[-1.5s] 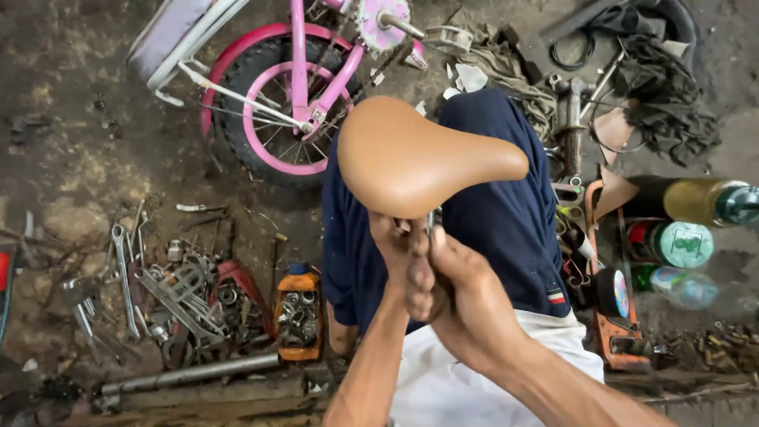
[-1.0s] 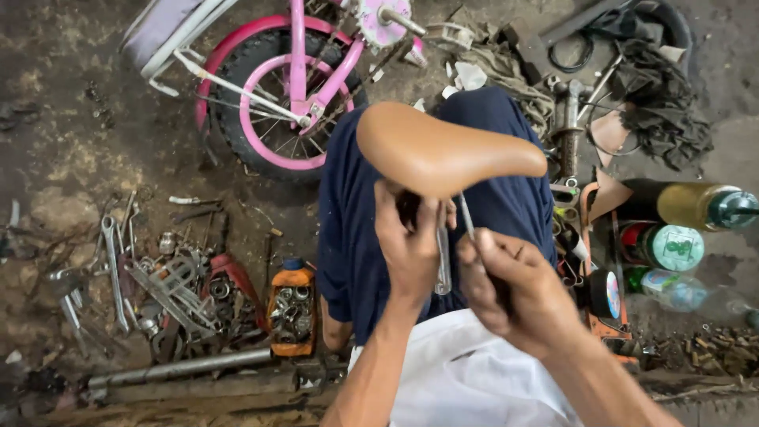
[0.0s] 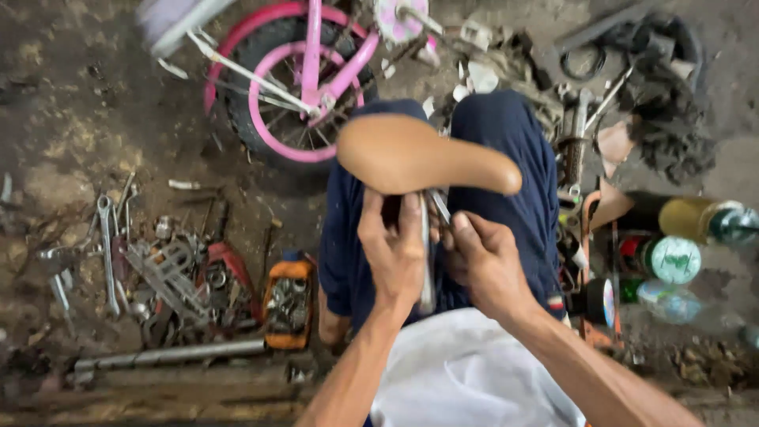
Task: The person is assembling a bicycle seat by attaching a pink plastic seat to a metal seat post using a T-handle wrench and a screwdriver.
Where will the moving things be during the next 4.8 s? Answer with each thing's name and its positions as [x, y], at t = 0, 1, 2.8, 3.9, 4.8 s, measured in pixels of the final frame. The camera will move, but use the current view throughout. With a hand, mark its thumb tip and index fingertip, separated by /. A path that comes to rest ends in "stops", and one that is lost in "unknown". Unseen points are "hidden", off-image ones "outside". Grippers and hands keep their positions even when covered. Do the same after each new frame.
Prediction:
tan bicycle saddle with metal seat post: [417, 160] [365, 152] [491, 259] [424, 243] [434, 240]
pink plastic seat shell: hidden outside hidden [538, 257] [494, 226]
small steel wrench: [442, 211] [513, 264] hidden hidden hidden
left hand: [415, 196]/[408, 180] [394, 234]/[412, 197] [494, 291]/[513, 278] [457, 254]/[466, 242] [389, 289]/[402, 297]
right hand: [455, 216]/[445, 247] [532, 278]/[505, 293] unknown

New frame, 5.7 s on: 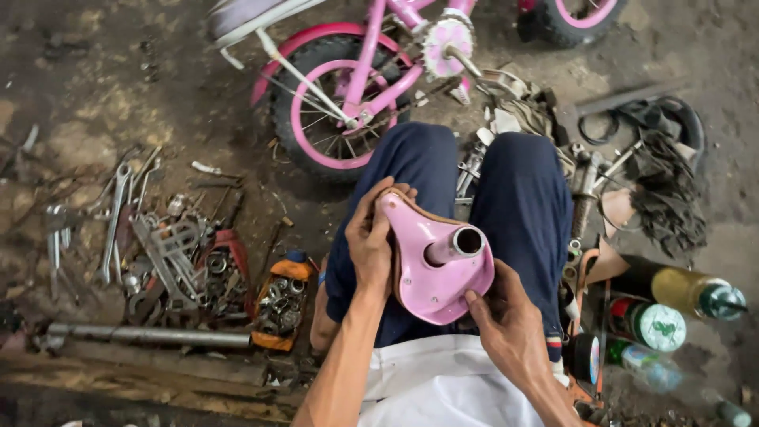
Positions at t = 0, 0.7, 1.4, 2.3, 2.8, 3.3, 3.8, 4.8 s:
tan bicycle saddle with metal seat post: [441, 241] [422, 258] [418, 261] [419, 218] [424, 223] [420, 235] [418, 243] [413, 264]
pink plastic seat shell: [436, 261] [435, 261] [428, 261] [432, 226] [445, 203] [437, 213] [438, 224] [434, 249]
left hand: [384, 200]/[392, 183] [404, 219]/[395, 188] [394, 216]/[389, 196] [377, 174]/[374, 164] [385, 158]/[382, 148] [389, 163]/[384, 155] [385, 171]/[376, 173] [391, 192]/[381, 180]
right hand: [470, 294]/[483, 262] [462, 286]/[471, 256] [465, 281]/[481, 250] [471, 228]/[470, 195] [456, 269]/[474, 186] [458, 272]/[455, 222] [468, 286]/[462, 235] [441, 327]/[432, 292]

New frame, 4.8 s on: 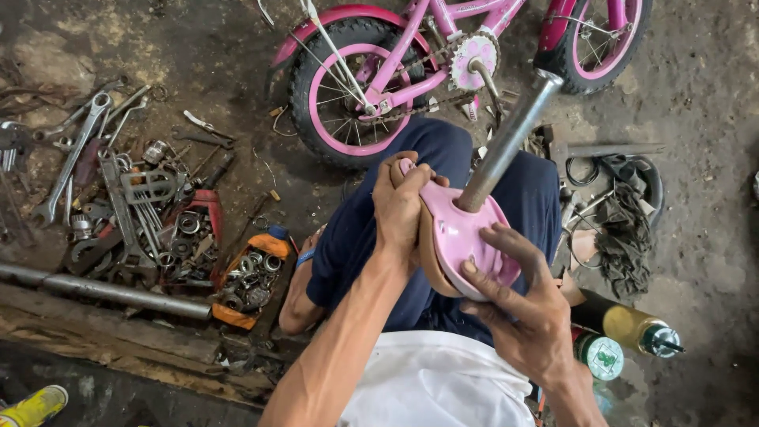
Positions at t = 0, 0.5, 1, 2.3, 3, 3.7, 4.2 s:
tan bicycle saddle with metal seat post: [441, 243] [432, 266] [424, 297] [426, 296] [417, 295] [413, 284] [417, 283]
pink plastic seat shell: [465, 231] [457, 268] [445, 302] [452, 295] [444, 295] [449, 296] [443, 290]
left hand: [427, 170]/[416, 158] [445, 206]/[433, 188] [453, 250]/[444, 232] [438, 250]/[449, 223] [430, 261]/[427, 247] [429, 254]/[433, 224] [438, 246]/[441, 227]
right hand: [464, 306]/[466, 269] [484, 277]/[498, 229] [462, 316]/[481, 271] [454, 256]/[451, 240] [453, 254]/[444, 238] [466, 251]/[461, 236] [465, 252]/[462, 239]

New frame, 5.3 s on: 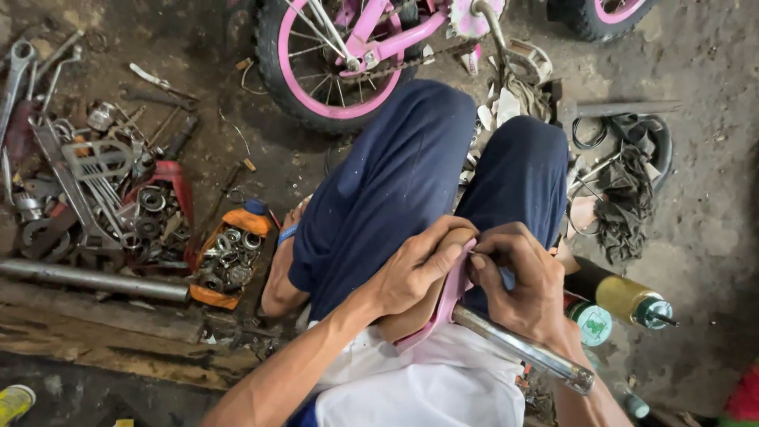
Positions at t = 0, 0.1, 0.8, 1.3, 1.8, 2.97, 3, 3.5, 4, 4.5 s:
tan bicycle saddle with metal seat post: [425, 302] [422, 300] [422, 306] [421, 301] [420, 295] [429, 287] [429, 288] [429, 281] [434, 274] [446, 269]
pink plastic seat shell: [447, 302] [446, 300] [443, 319] [443, 313] [440, 309] [453, 303] [454, 303] [455, 290] [466, 274] [479, 269]
left hand: [459, 244]/[475, 228] [458, 241]/[474, 229] [469, 280]/[473, 244] [466, 274]/[468, 258] [471, 259]/[469, 245] [442, 213]/[470, 219] [442, 212]/[470, 220] [468, 237]/[467, 212] [467, 220]/[462, 197] [468, 205]/[459, 201]
right hand: [477, 251]/[478, 248] [476, 247]/[478, 245] [477, 252]/[477, 250] [475, 255]/[477, 257] [508, 293]/[505, 258] [417, 388]/[497, 300] [417, 387]/[497, 302] [419, 361]/[497, 285] [444, 347]/[501, 254] [473, 351]/[513, 250]

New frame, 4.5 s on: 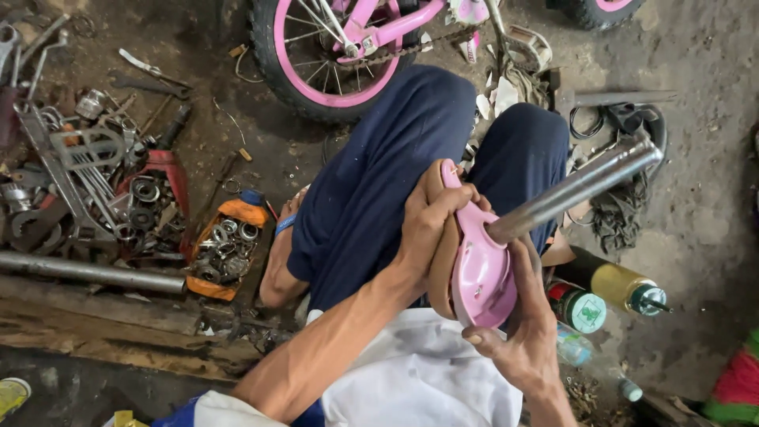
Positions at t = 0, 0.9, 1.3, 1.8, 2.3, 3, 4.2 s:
tan bicycle saddle with metal seat post: [446, 255] [488, 195] [474, 194] [465, 222] [452, 232] [424, 289] [472, 302]
pink plastic seat shell: [479, 255] [522, 179] [505, 185] [484, 210] [475, 216] [437, 297] [473, 311]
left hand: [468, 191]/[458, 188] [452, 115]/[439, 128] [446, 116]/[434, 126] [439, 155]/[416, 143] [432, 172]/[407, 151] [450, 246]/[443, 229] [476, 267]/[471, 254]
right hand: [474, 336]/[512, 236] [526, 270]/[555, 184] [505, 253]/[546, 193] [451, 288]/[508, 221] [449, 283]/[486, 242] [504, 262]/[511, 245] [575, 342]/[575, 311]

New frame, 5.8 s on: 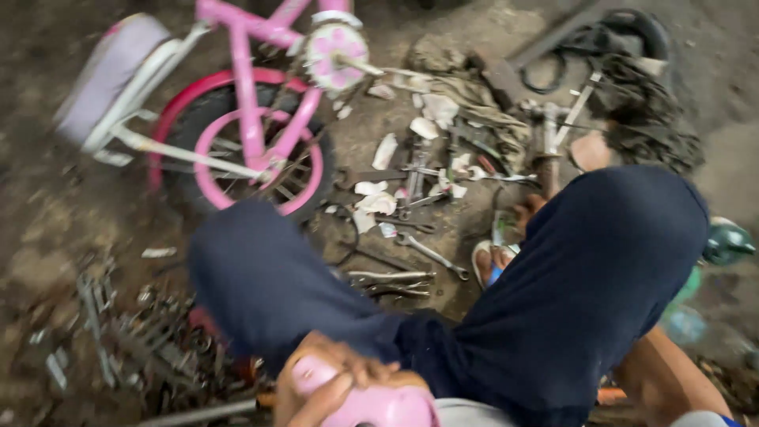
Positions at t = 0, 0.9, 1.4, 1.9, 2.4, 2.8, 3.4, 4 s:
tan bicycle saddle with metal seat post: [362, 389] [315, 413] [336, 417] outside [333, 425] [335, 423] stops
pink plastic seat shell: [374, 406] outside outside outside outside stops
long dark-handled screwdriver: hidden hidden hidden [593, 322] [605, 329] [549, 361] [527, 368] [562, 324]
left hand: [355, 386]/[350, 368] [307, 368]/[312, 347] [327, 367]/[329, 343] [368, 389]/[362, 380] [366, 380]/[360, 368] [365, 380]/[355, 363] stops
right hand: [511, 205]/[514, 201] [565, 219]/[567, 208] [551, 238]/[554, 238] [592, 268]/[599, 292] [681, 378]/[649, 326] [605, 401]/[577, 352] [574, 412]/[542, 357] [641, 367]/[583, 293]

